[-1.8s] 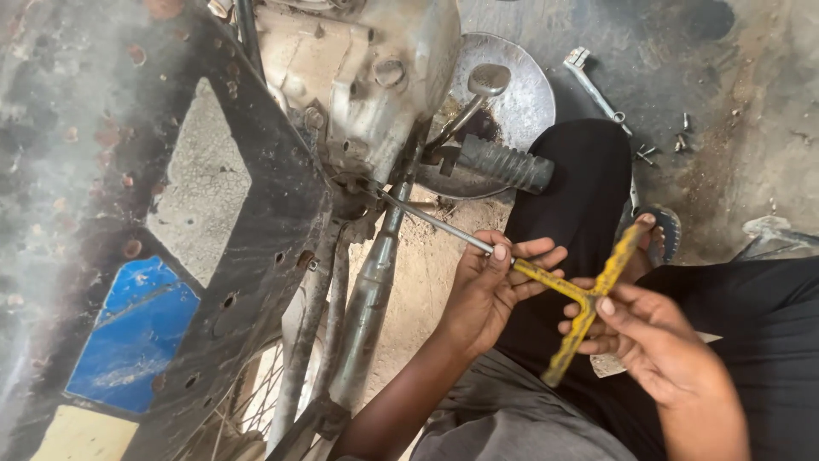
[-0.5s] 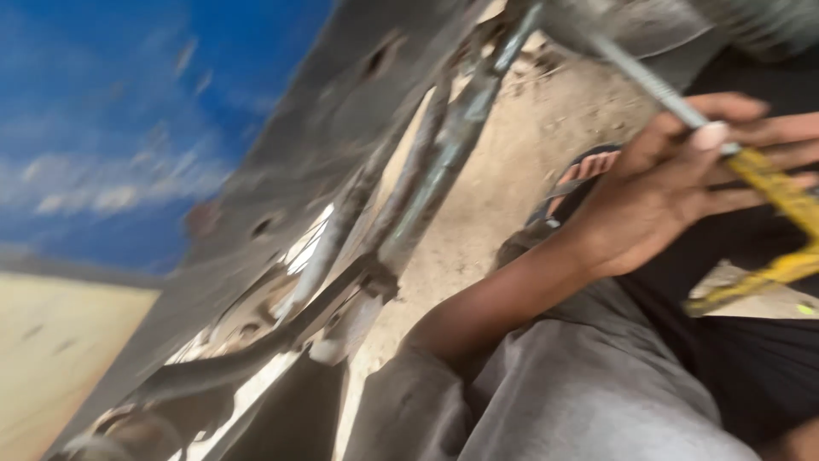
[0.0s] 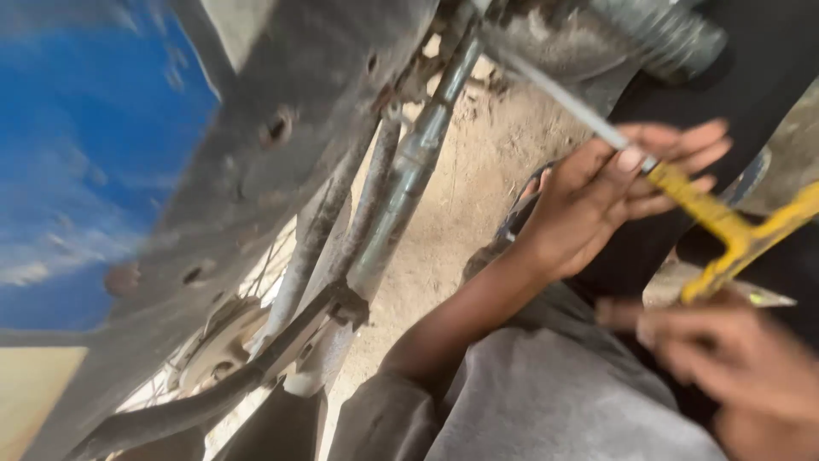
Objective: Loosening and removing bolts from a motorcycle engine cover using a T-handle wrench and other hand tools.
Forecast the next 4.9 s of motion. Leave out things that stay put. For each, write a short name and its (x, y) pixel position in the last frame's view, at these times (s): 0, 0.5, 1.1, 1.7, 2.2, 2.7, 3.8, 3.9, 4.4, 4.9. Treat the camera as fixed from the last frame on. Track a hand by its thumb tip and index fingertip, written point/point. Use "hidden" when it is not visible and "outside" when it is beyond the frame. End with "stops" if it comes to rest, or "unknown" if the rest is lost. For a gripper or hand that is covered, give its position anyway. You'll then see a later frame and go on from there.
yellow T-handle socket wrench: (653, 169) (664, 160) (649, 150) (653, 154) (656, 159) (636, 169) (614, 206) (604, 209) (606, 192) (628, 184)
left hand: (635, 140)/(668, 149) (640, 136)/(668, 157) (639, 123)/(661, 143) (646, 126)/(667, 146) (634, 134)/(660, 145) (608, 146)/(640, 144) (586, 174)/(609, 156) (582, 175)/(607, 156) (560, 157)/(596, 148) (578, 147)/(593, 152)
right hand: (676, 338)/(643, 319) (793, 241)/(767, 219) (751, 190)/(733, 176) (773, 194)/(745, 182) (701, 342)/(681, 327) (665, 327)/(629, 309) (647, 334)/(614, 307) (660, 314)/(642, 294) (664, 338)/(626, 325) (709, 277)/(678, 259)

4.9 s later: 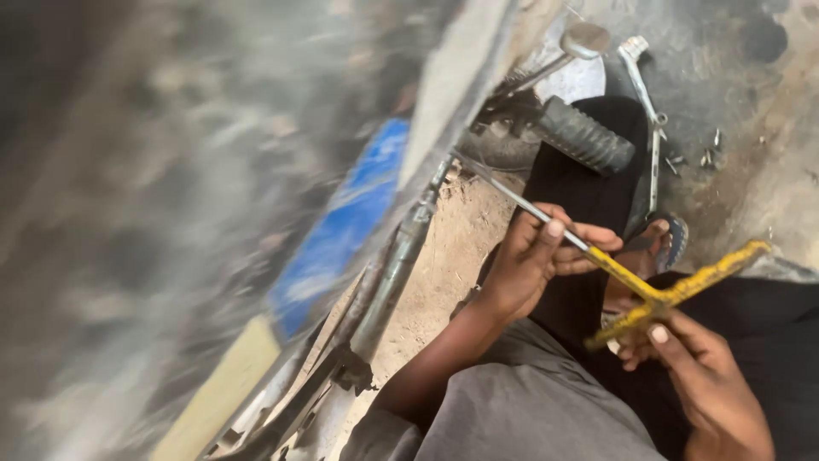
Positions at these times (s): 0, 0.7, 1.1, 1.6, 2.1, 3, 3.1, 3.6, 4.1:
yellow T-handle socket wrench: (590, 252) (605, 241) (604, 240) (604, 245) (593, 250) (590, 259) (590, 248) (583, 265) (633, 226)
left hand: (555, 222)/(565, 226) (575, 208)/(581, 216) (580, 211)/(583, 217) (575, 217)/(599, 201) (564, 221)/(589, 186) (534, 169)/(576, 158) (530, 164)/(572, 154) (472, 174)/(543, 150) (523, 166)/(583, 152)
right hand: (656, 331)/(631, 316) (689, 297)/(656, 305) (691, 288)/(661, 307) (667, 322)/(671, 284) (692, 345)/(661, 320) (657, 337)/(643, 326) (686, 322)/(681, 295) (650, 378)/(631, 379) (540, 247)/(548, 231)

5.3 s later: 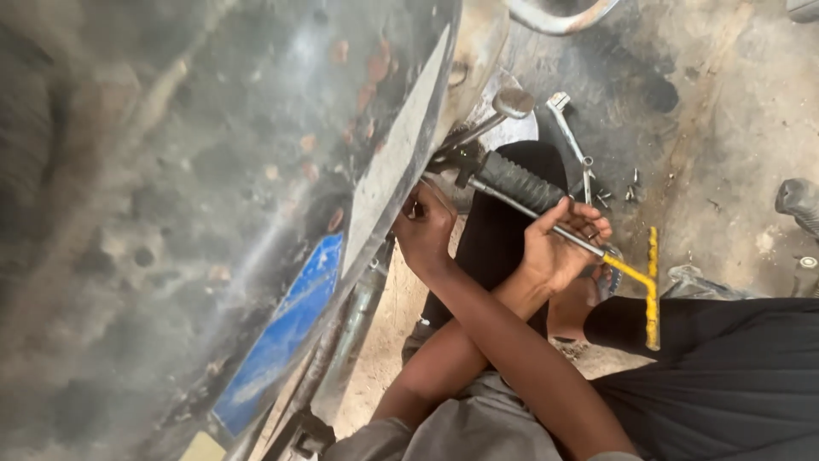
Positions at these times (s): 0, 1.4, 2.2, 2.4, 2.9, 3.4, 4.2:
yellow T-handle socket wrench: (604, 256) (582, 267) (594, 260) (596, 265) (593, 266) (593, 268) (595, 272)
long steel engine cover bolt: hidden hidden (408, 177) (408, 184) (412, 188) (416, 188) (422, 188)
left hand: (562, 197)/(587, 214) (547, 208)/(565, 221) (558, 203)/(576, 215) (563, 203)/(580, 216) (563, 208)/(579, 221) (561, 208)/(581, 222) (565, 215)/(587, 232)
right hand: (384, 194)/(400, 199) (384, 188)/(385, 190) (394, 187)/(402, 187) (392, 189)/(402, 189) (394, 188)/(404, 194) (397, 187)/(408, 187) (399, 193)/(411, 198)

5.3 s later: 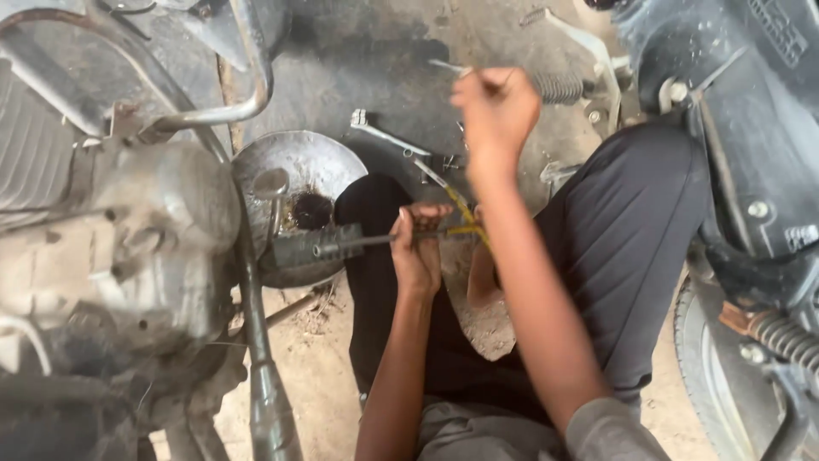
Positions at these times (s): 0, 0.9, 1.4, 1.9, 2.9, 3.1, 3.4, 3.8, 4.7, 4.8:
yellow T-handle socket wrench: (445, 232) (429, 246) (414, 247) (420, 256) (428, 247) (430, 247) (436, 247) (440, 248) (414, 316) (417, 313)
left hand: (403, 208)/(428, 210) (397, 222)/(429, 228) (384, 234)/(419, 239) (391, 235)/(423, 239) (371, 233)/(399, 241) (374, 234)/(403, 242) (381, 234)/(410, 243) (385, 232)/(414, 242) (319, 284)/(340, 305) (322, 289)/(339, 310)
right hand: (463, 81)/(468, 87) (475, 183)/(476, 181) (472, 218)/(474, 208) (465, 214)/(469, 206) (466, 214)/(468, 207) (470, 210)/(470, 197) (462, 209)/(461, 192) (457, 217)/(459, 203) (431, 134)/(442, 82) (422, 149)/(426, 113)

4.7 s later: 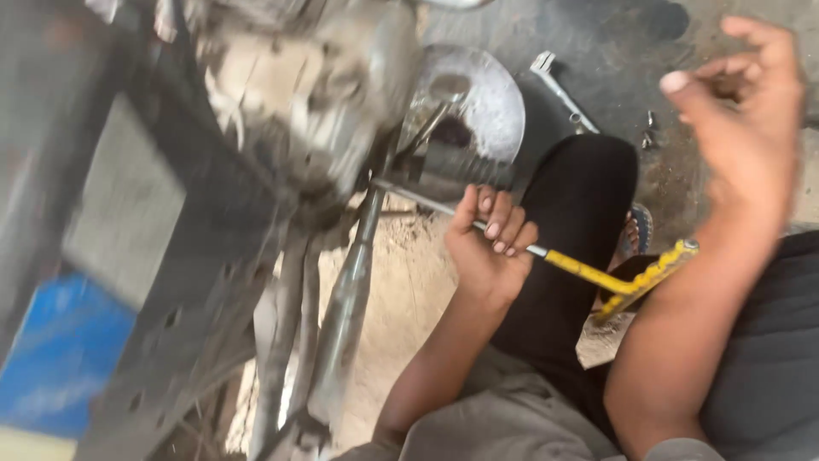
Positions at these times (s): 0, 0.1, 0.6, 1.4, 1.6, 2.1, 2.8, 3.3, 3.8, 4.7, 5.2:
yellow T-handle socket wrench: (546, 255) (544, 256) (502, 237) (480, 225) (484, 221) (479, 231) (476, 244) (480, 247) (480, 251) (484, 250) (477, 263)
left hand: (473, 184)/(484, 210) (466, 191)/(475, 216) (428, 195)/(441, 207) (422, 187)/(426, 196) (424, 182)/(430, 192) (410, 187)/(419, 197) (459, 235)/(482, 227) (461, 247)/(478, 210) (453, 245)/(472, 213) (451, 247)/(467, 221) (443, 249)/(460, 224)
right hand: (667, 87)/(720, 33) (657, 96)/(682, 60) (553, 190)/(545, 179) (552, 162)/(541, 170) (553, 202)/(536, 214) (528, 227)/(538, 236) (561, 241)/(553, 222) (574, 268)/(534, 297) (550, 294)/(547, 242) (552, 272)/(531, 270) (520, 332)/(507, 333)

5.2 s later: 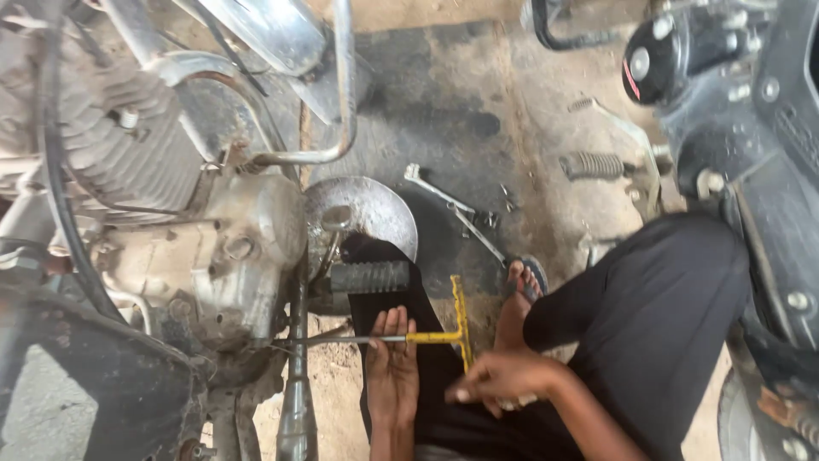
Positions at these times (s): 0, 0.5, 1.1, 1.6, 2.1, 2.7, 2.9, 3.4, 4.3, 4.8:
yellow T-handle socket wrench: (406, 338) (398, 344) (423, 330) (424, 335) (424, 343) (424, 351) (428, 352) (423, 353) (426, 328) (432, 339)
left hand: (372, 336)/(382, 309) (368, 343)/(371, 319) (383, 335)/(389, 331) (382, 334)/(393, 317) (379, 341)/(389, 313) (378, 338)/(390, 330) (383, 342)/(389, 336) (380, 345)/(386, 341) (380, 335)/(389, 320) (387, 339)/(393, 316)
right hand: (460, 386)/(454, 394) (498, 362)/(484, 358) (492, 335)/(468, 344) (487, 378)/(471, 382) (505, 356)/(495, 352) (492, 360)/(468, 335) (485, 381)/(462, 342) (489, 386)/(468, 356) (493, 334)/(482, 328) (520, 329)/(506, 315)

